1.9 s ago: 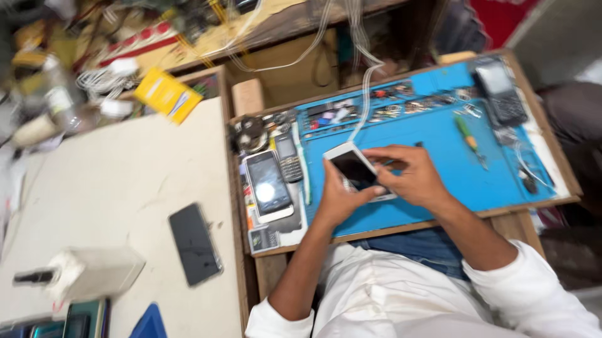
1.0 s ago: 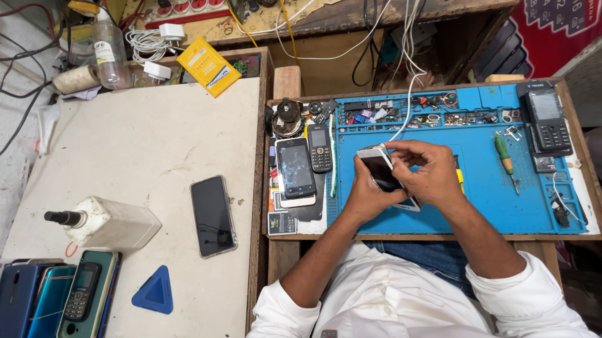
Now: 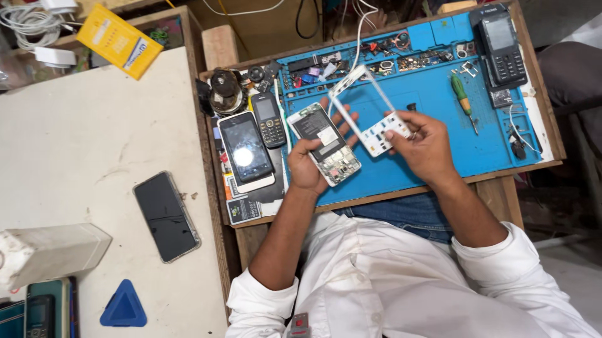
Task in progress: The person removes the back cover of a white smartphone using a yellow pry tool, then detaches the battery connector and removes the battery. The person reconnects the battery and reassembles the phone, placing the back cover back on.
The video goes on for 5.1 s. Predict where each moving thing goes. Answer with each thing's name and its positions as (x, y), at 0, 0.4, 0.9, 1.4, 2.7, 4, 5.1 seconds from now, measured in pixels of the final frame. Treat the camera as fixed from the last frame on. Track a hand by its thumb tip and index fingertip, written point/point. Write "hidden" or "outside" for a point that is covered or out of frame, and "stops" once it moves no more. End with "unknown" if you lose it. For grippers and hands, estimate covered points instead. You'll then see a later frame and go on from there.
white smartphone: (324, 144) (322, 141) (328, 138) (378, 140) (358, 159) (367, 153) (372, 157)
white phone back frame: (370, 111) (392, 117) (372, 110) stops
left hand: (317, 143)/(329, 102) (310, 141)/(327, 100) (299, 129)/(321, 102) (301, 153)/(358, 117) (348, 136)/(381, 142) (374, 153)/(385, 138) (381, 166)/(386, 142)
right hand: (388, 134)/(388, 115) (410, 137)/(413, 114) (397, 147)/(408, 117) (419, 125)/(398, 126) (380, 142)/(379, 126) (387, 127)/(388, 123) (385, 127)/(388, 122)

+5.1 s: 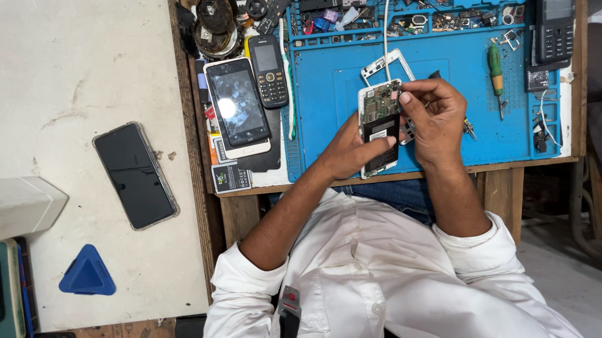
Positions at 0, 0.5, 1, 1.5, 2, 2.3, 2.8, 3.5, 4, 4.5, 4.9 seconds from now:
white smartphone: (380, 128) (371, 126) (372, 126) (373, 125) (375, 126) (376, 127) (375, 125) (368, 121) (368, 123) stops
left hand: (390, 140)/(398, 111) (379, 108)/(393, 106) (379, 110)/(391, 108) (381, 108)/(388, 99) (381, 113)/(386, 108) (384, 119)/(387, 107) (381, 117)/(385, 111) (372, 101)/(382, 97) (374, 104)/(385, 100) (373, 106)/(385, 106) (372, 105)/(383, 105)

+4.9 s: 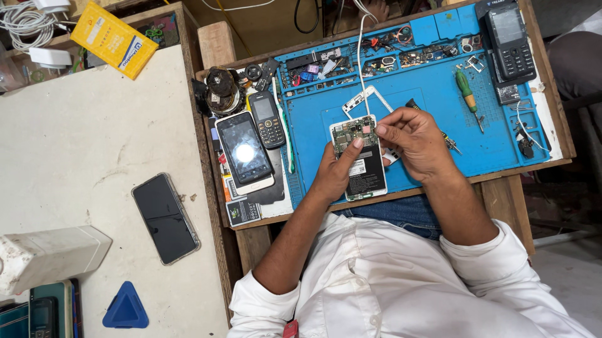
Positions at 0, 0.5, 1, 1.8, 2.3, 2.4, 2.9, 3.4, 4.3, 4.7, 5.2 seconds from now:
white smartphone: (359, 158) (358, 159) (360, 158) (359, 163) (361, 163) (362, 163) (358, 158) (338, 145) (344, 157) (347, 158) (352, 160)
left hand: (359, 139)/(371, 139) (356, 138)/(374, 139) (361, 139)/(373, 141) (359, 139)/(376, 141) (363, 140)/(378, 142) (365, 142)/(377, 143) (356, 136)/(366, 134) (324, 131)/(339, 110) (313, 145)/(355, 132) (319, 148)/(361, 137) (344, 144)/(366, 140)
right hand: (382, 127)/(382, 126) (382, 127)/(379, 127) (382, 129)/(382, 126) (379, 131)/(379, 131) (382, 133)/(380, 130) (379, 135)/(379, 132) (372, 133)/(373, 119) (345, 182)/(349, 137) (356, 143)/(355, 133) (364, 144)/(360, 137) (366, 147)/(367, 139)

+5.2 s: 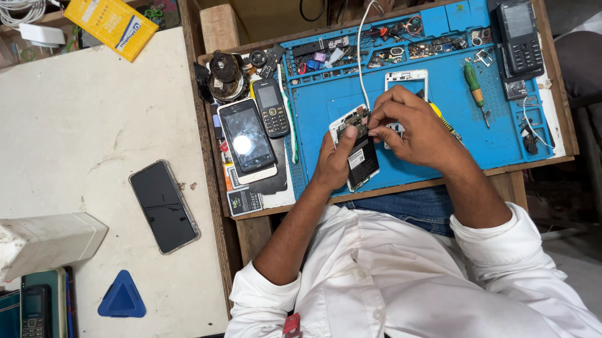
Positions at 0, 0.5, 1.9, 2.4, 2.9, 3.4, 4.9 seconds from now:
white smartphone: (357, 148) (354, 148) (350, 141) (362, 141) (366, 143) (360, 143) (364, 164)
left hand: (349, 131)/(370, 128) (343, 126)/(366, 120) (299, 119)/(353, 100) (342, 134)/(358, 97) (345, 139)/(361, 99) (346, 134)/(366, 106) (343, 160)/(372, 103)
right hand: (371, 134)/(373, 127) (372, 130)/(372, 122) (349, 180)/(357, 131) (366, 173)/(371, 137) (369, 173)/(375, 138) (362, 178)/(374, 140) (373, 130)/(364, 133)

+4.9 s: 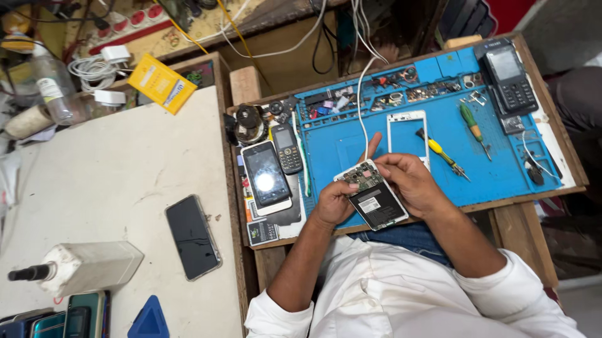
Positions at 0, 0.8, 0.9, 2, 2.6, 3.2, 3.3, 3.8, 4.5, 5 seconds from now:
white smartphone: (372, 195) (364, 193) (366, 193) (372, 206) (395, 229) (378, 204) (363, 182) (357, 174) (355, 175) (344, 184)
white charging cable: (359, 105) (416, 106) (414, 107) (361, 116) (393, 128) (301, 106) stops
left hand: (350, 190)/(376, 143) (356, 180)/(384, 163) (360, 180)/(384, 160) (374, 190)/(394, 188) (401, 218)/(420, 224) (369, 185)/(390, 169) (350, 168)/(366, 148) (345, 157)/(349, 137) (340, 158)/(339, 143) (308, 163)/(338, 135)
right hand: (379, 166)/(371, 169) (418, 136)/(413, 134) (410, 138)/(407, 133) (365, 169)/(356, 162) (399, 194)/(390, 185) (385, 189)/(390, 147) (368, 210)/(376, 159) (364, 197)/(358, 159) (364, 198)/(353, 168) (352, 230)/(352, 181)

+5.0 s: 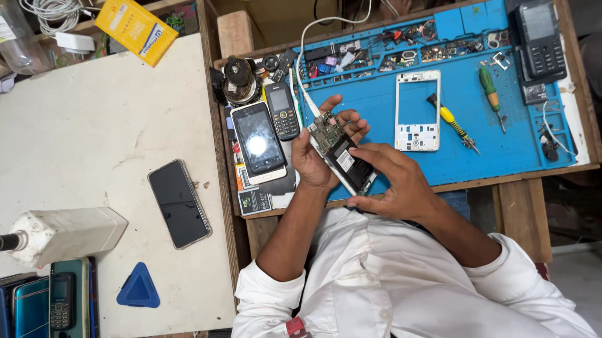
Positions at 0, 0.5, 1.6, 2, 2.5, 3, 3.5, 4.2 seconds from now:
white smartphone: (342, 155) (334, 156) (353, 160) (356, 147) (367, 140) stops
left hand: (303, 129)/(338, 98) (294, 127)/(341, 105) (339, 135)/(354, 115) (359, 126)/(343, 113) (334, 118)/(341, 109) (329, 116)/(342, 112) (324, 118)/(342, 110) (323, 118)/(341, 111)
right hand: (349, 205)/(353, 152) (357, 189)/(359, 177) (355, 192)/(369, 169) (376, 156)/(378, 143) (390, 141)/(389, 132) stops

